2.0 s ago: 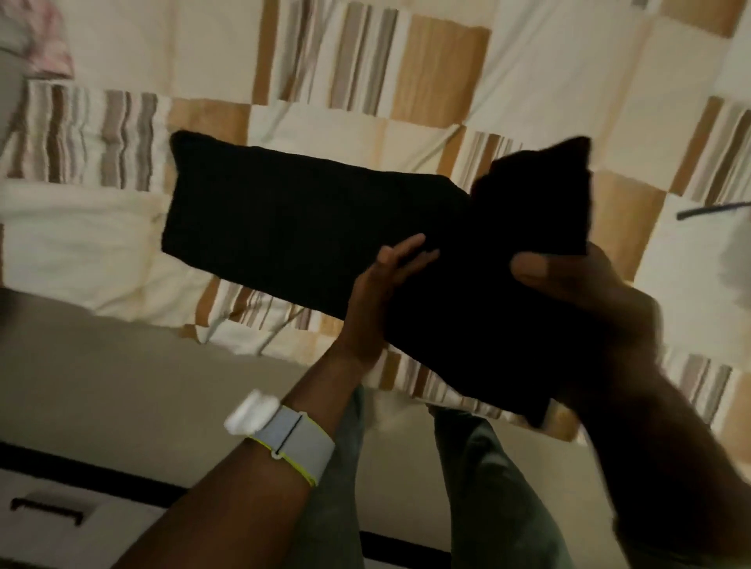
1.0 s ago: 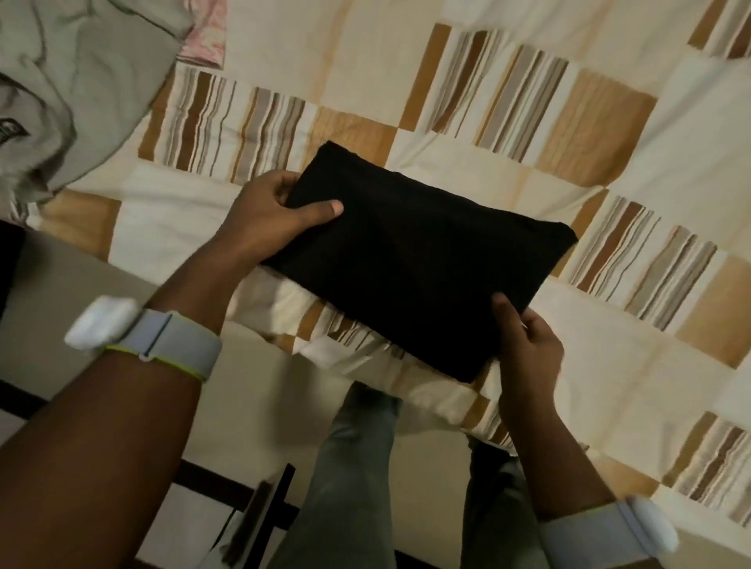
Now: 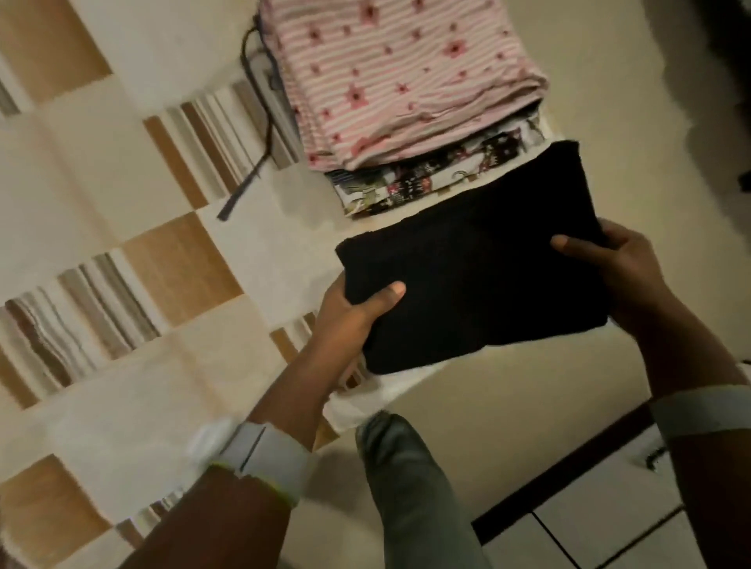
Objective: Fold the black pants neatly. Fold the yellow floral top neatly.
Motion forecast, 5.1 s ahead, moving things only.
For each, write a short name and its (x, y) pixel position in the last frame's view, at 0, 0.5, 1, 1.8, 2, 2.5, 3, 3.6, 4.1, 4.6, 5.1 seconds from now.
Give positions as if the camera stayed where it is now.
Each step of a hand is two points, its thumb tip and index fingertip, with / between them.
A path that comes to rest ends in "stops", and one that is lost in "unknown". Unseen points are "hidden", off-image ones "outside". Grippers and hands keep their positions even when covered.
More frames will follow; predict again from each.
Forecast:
black pants: (475, 270) (484, 257) (420, 310) stops
left hand: (405, 286)/(380, 263) (410, 279)/(379, 267) (67, 537)/(64, 526) unknown
right hand: (558, 247)/(555, 229) (483, 245)/(526, 202) (274, 396)/(290, 374) unknown

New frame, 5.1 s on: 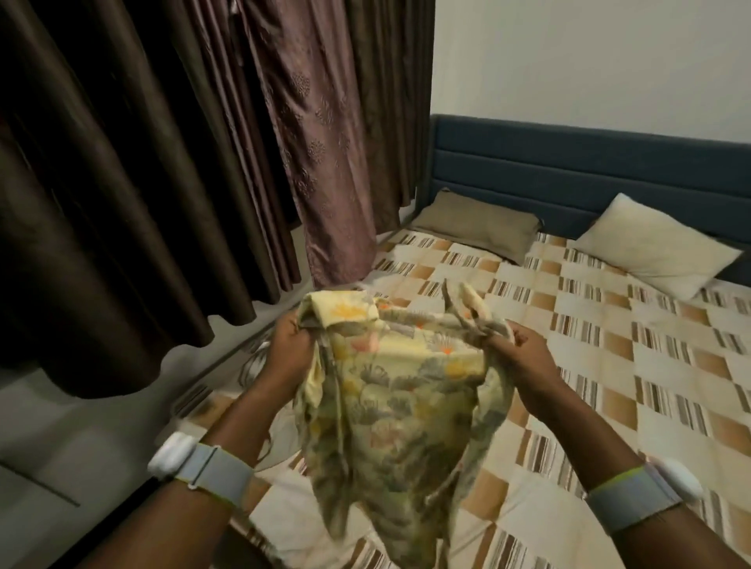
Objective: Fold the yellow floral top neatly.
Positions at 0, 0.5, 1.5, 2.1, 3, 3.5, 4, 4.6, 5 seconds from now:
yellow floral top: (401, 405) (415, 376) (450, 355) (475, 373) (430, 515) outside (458, 485) (461, 495) (462, 494)
left hand: (316, 318)/(333, 306) (302, 284)/(319, 287) (343, 270)/(342, 268) (334, 295)/(337, 295) (344, 534)/(349, 514) (392, 500)/(409, 494) (434, 395)/(425, 392) (454, 474)/(453, 451) outside
right hand: (483, 338)/(476, 335) (528, 307)/(507, 326) (616, 295)/(603, 307) (643, 343)/(650, 352) outside outside (576, 481)/(590, 483) (502, 494)/(506, 482) outside

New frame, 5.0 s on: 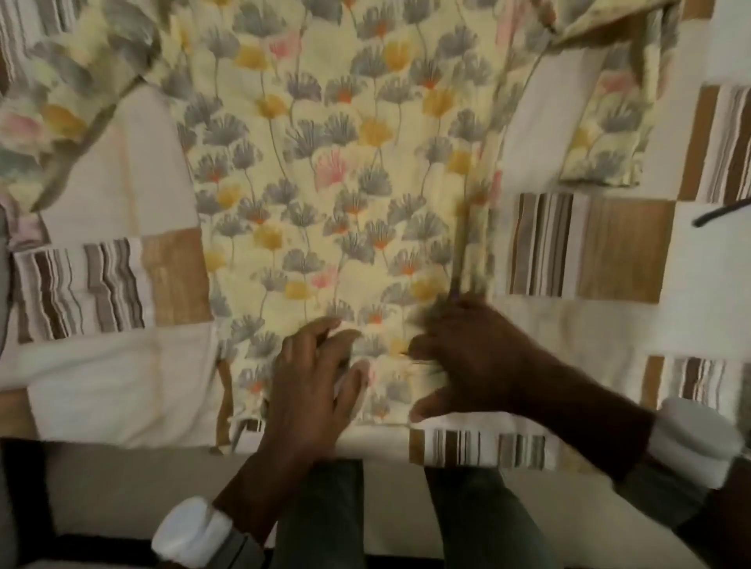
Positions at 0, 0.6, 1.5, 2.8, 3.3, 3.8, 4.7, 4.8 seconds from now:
yellow floral top: (346, 182) (345, 210) (368, 226) (408, 190) (414, 185) (426, 180) hidden hidden
left hand: (359, 364)/(351, 336) (243, 368)/(215, 365) (260, 371)/(247, 335) (552, 7)/outside (540, 31)/outside (540, 34)/outside unknown
right hand: (407, 409)/(412, 356) (438, 339)/(509, 285) (470, 341)/(495, 302) outside outside outside unknown

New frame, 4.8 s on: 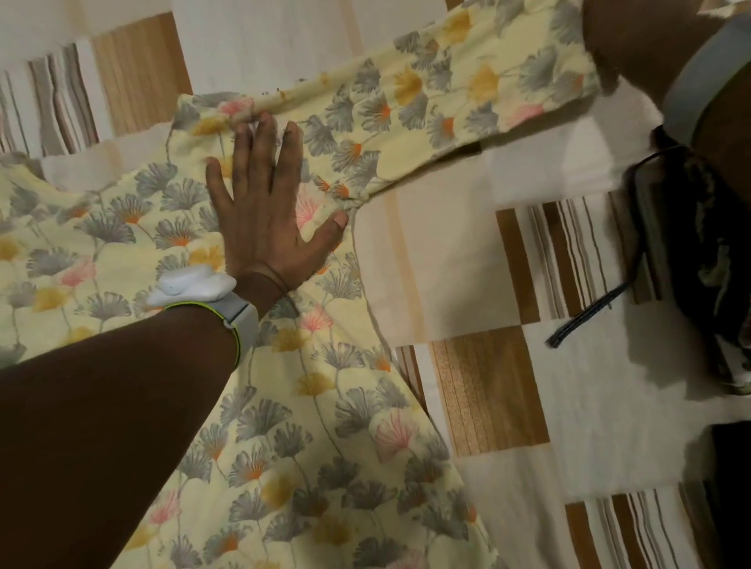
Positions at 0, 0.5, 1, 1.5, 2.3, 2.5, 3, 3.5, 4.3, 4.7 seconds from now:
yellow floral top: hidden hidden (184, 440) (210, 405) (188, 432) (160, 448) (150, 458) (155, 461) (150, 433) (199, 431)

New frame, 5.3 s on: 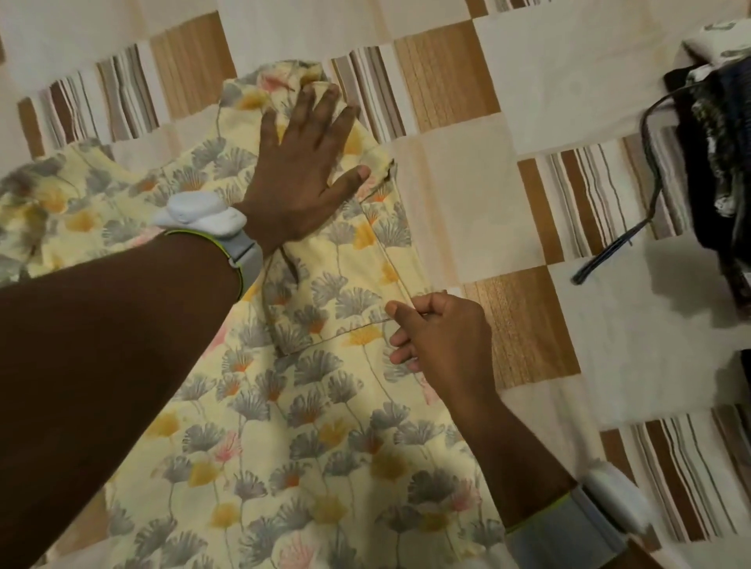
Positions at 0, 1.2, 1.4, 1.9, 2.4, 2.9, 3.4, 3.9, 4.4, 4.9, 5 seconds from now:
yellow floral top: (276, 370) (222, 388) (221, 377) (183, 371) (192, 360) (210, 354) (204, 365) (169, 360) (225, 370) (220, 372) (209, 374)
left hand: (362, 164)/(351, 102) (196, 146)/(199, 158) (219, 169)/(214, 160) (306, 371)/(267, 313) (307, 472)/(273, 440) (327, 544)/(304, 520) (334, 560)/(289, 512) (146, 485)/(150, 474) outside outside outside
right hand: (395, 301)/(402, 311) (272, 368)/(267, 335) (284, 398)/(279, 371) (387, 483)/(404, 451) outside/(315, 566) (394, 556)/(414, 563) (306, 473)/(302, 477) (222, 364)/(240, 331) (68, 313)/(78, 251) (73, 310)/(71, 249) (72, 309)/(70, 248)

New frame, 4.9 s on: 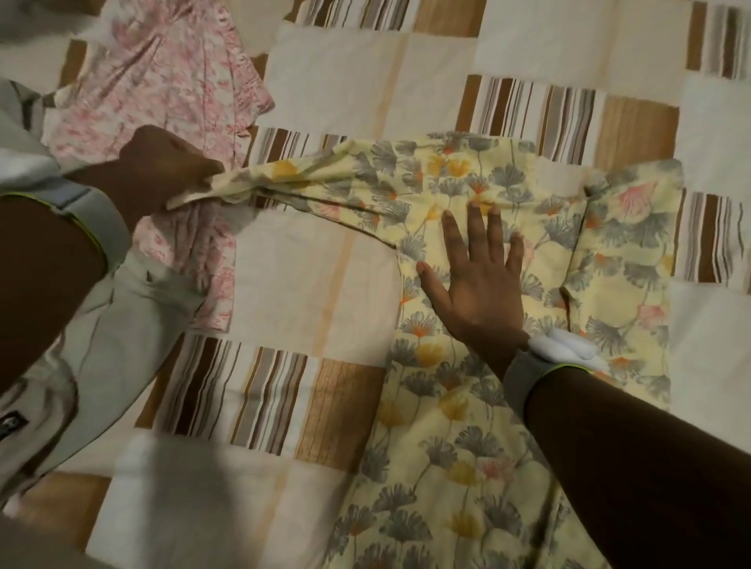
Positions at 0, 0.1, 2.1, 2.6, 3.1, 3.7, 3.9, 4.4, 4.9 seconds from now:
yellow floral top: (510, 393) (507, 391) (518, 408) (519, 396) (513, 391) (517, 396) (514, 389) (526, 390) (522, 387)
left hand: (220, 168)/(200, 162) (204, 112)/(181, 113) (439, 190)/(445, 172) (482, 218)/(480, 157) (488, 241)/(475, 174) (457, 185)/(444, 186) (443, 183)/(425, 177) (465, 149)/(444, 143) (446, 152)/(440, 152)
right hand: (427, 262)/(454, 213) (427, 261)/(454, 212) (668, 295)/(534, 275) (638, 292)/(629, 289) (699, 284)/(668, 288) (408, 426)/(405, 413) (396, 441)/(392, 399) (456, 323)/(444, 331) (407, 396)/(421, 335)

